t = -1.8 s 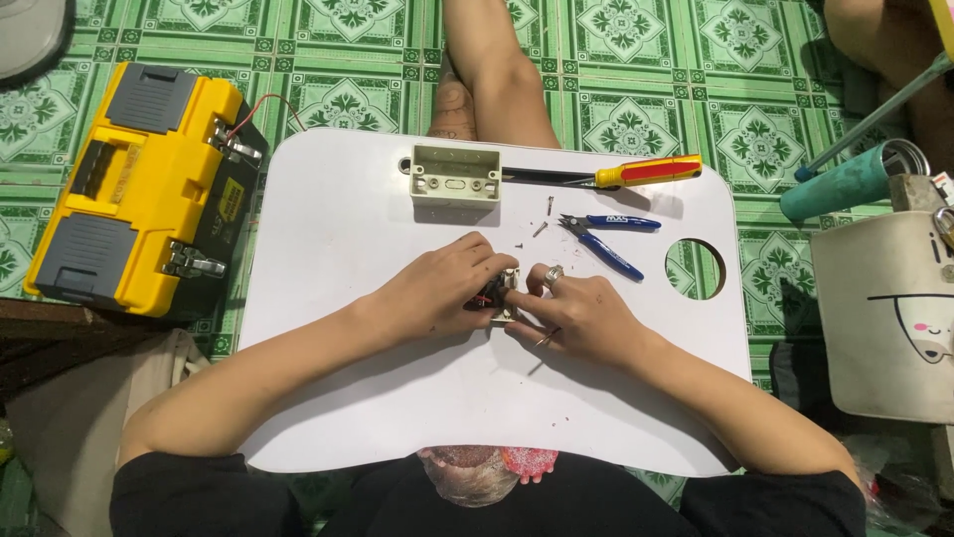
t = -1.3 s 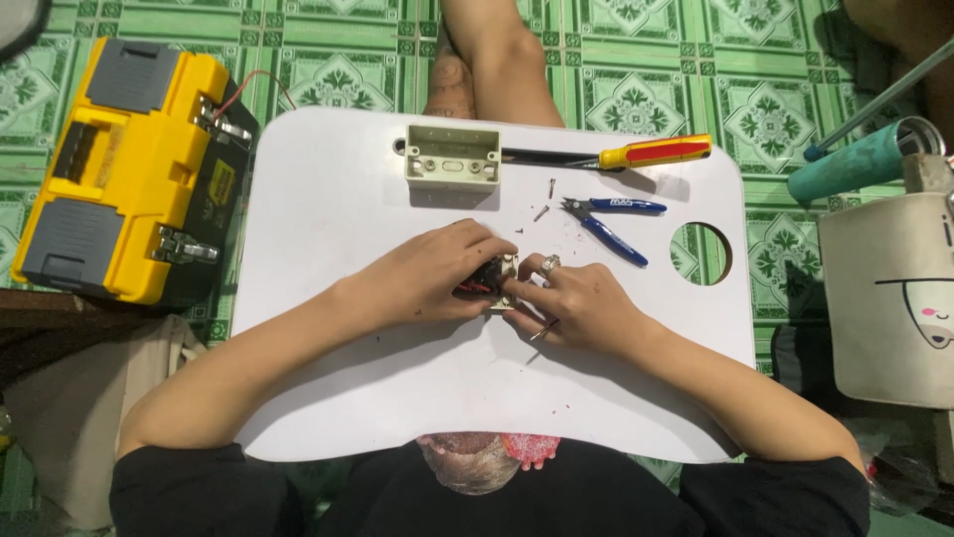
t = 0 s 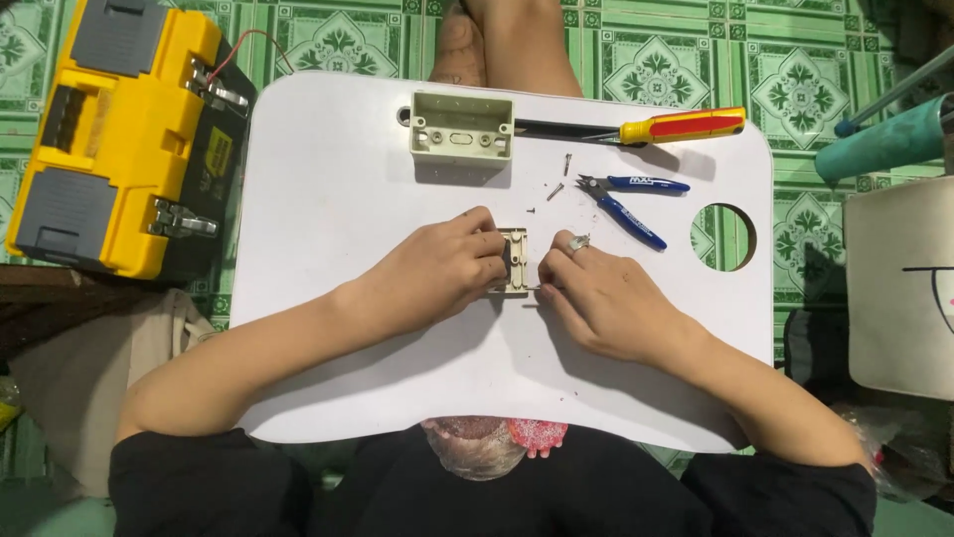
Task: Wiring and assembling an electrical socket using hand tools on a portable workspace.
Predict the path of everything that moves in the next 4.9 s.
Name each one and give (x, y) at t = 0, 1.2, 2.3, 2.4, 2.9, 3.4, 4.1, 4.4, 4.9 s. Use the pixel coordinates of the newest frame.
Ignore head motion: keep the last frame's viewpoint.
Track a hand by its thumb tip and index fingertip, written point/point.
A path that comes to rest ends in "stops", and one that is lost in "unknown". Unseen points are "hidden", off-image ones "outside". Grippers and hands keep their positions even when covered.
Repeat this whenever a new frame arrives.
right hand: (545, 289)/(549, 278) (533, 279)/(535, 273) (532, 274)/(534, 275) (533, 274)/(535, 277) (533, 277)/(533, 277) (537, 275)/(532, 275) (532, 277)/(529, 276) (537, 286)/(531, 277) (535, 274)/(534, 272)

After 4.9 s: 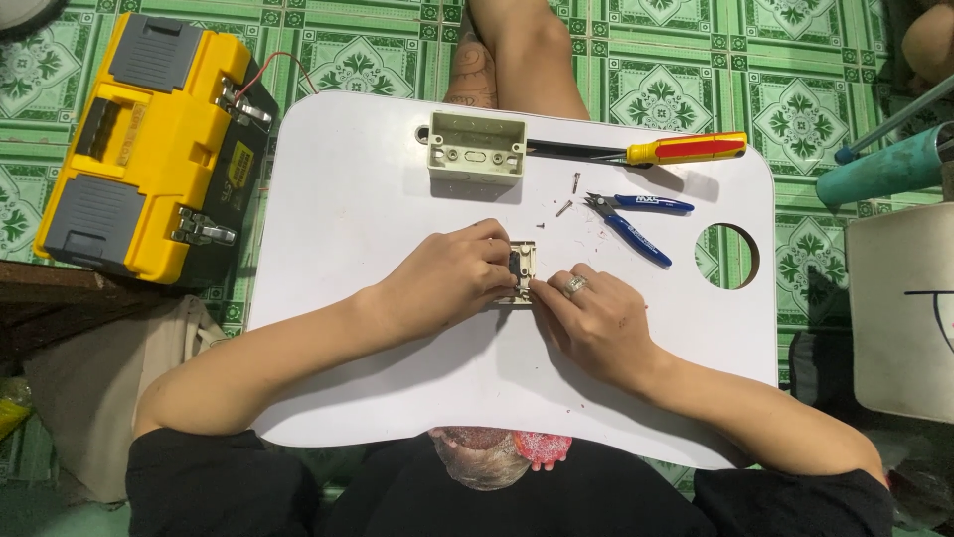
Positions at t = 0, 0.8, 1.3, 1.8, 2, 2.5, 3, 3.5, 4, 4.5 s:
right hand: (542, 287)/(540, 285) (544, 288)/(540, 287) (545, 288)/(541, 285) (544, 292)/(541, 287) (548, 287)/(543, 288) (543, 293)/(540, 286) (544, 300)/(541, 290) stops

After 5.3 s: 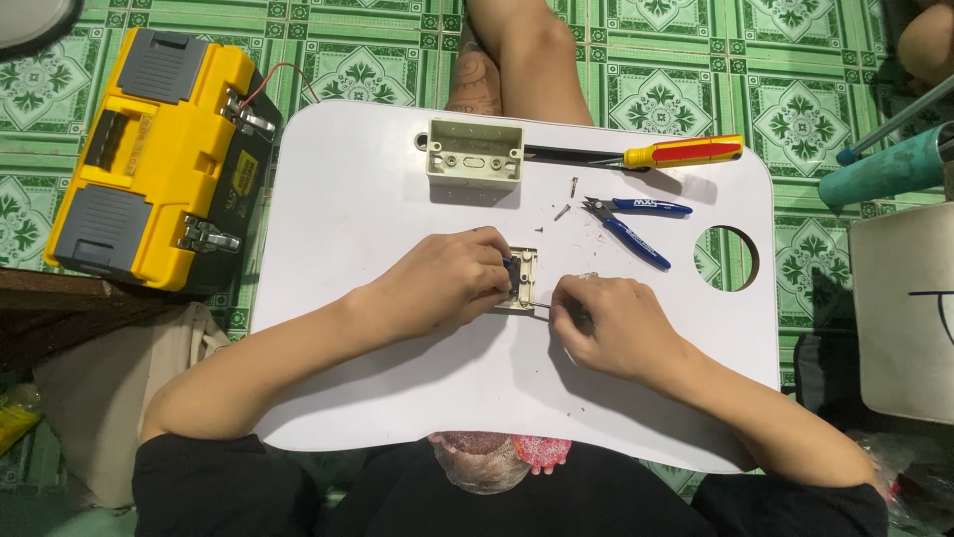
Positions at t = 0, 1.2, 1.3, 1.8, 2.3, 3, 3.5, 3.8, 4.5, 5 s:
small green-handled screwdriver: (569, 310) (566, 304) (570, 306) (569, 305) (565, 303) (563, 305) (563, 305) (557, 301) (548, 301) (536, 302)

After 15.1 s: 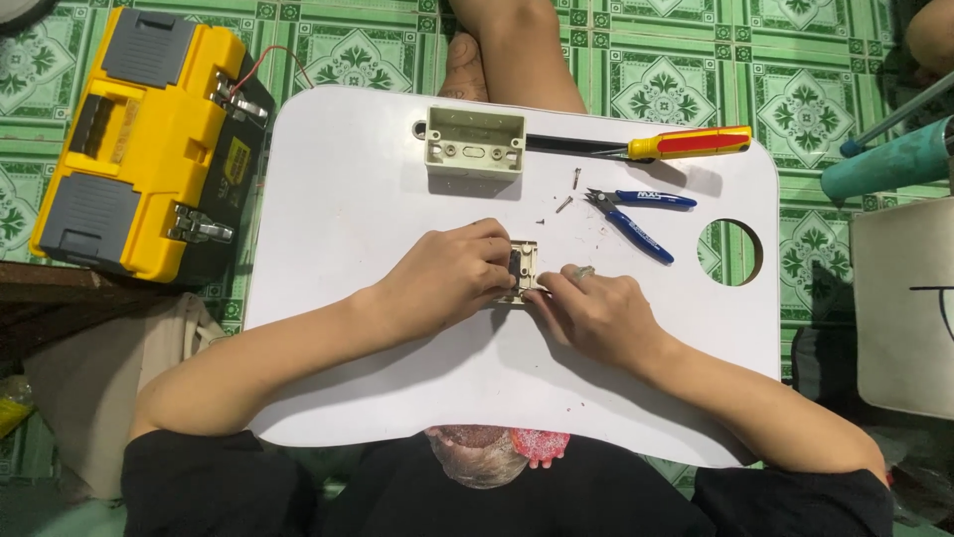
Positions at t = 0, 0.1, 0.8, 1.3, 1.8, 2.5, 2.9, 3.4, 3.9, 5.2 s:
cream electrical socket plate with wires: (517, 270) (517, 272) (518, 274) (518, 273) (519, 273) (518, 273) (520, 274) (521, 283) (496, 274) (510, 278)
small green-handled screwdriver: (537, 289) (535, 293) (529, 296) (527, 295) (527, 295) (528, 293) (530, 293) (572, 277) (594, 266) (604, 275)
left hand: (505, 288)/(507, 286) (503, 288)/(506, 286) (500, 288)/(505, 285) (501, 290)/(508, 288) (504, 291)/(507, 288) (502, 289)/(509, 288) (506, 292)/(514, 287) (519, 294)/(527, 281) (468, 188)/(479, 155) (520, 278)/(540, 243)
right hand: (537, 292)/(542, 287) (536, 295)/(545, 292) (547, 295)/(548, 294) (540, 294)/(545, 295) (544, 290)/(548, 293) (536, 291)/(544, 294) (539, 292)/(547, 291) (575, 280)/(570, 262) (588, 264)/(587, 237) (686, 186)/(707, 122)

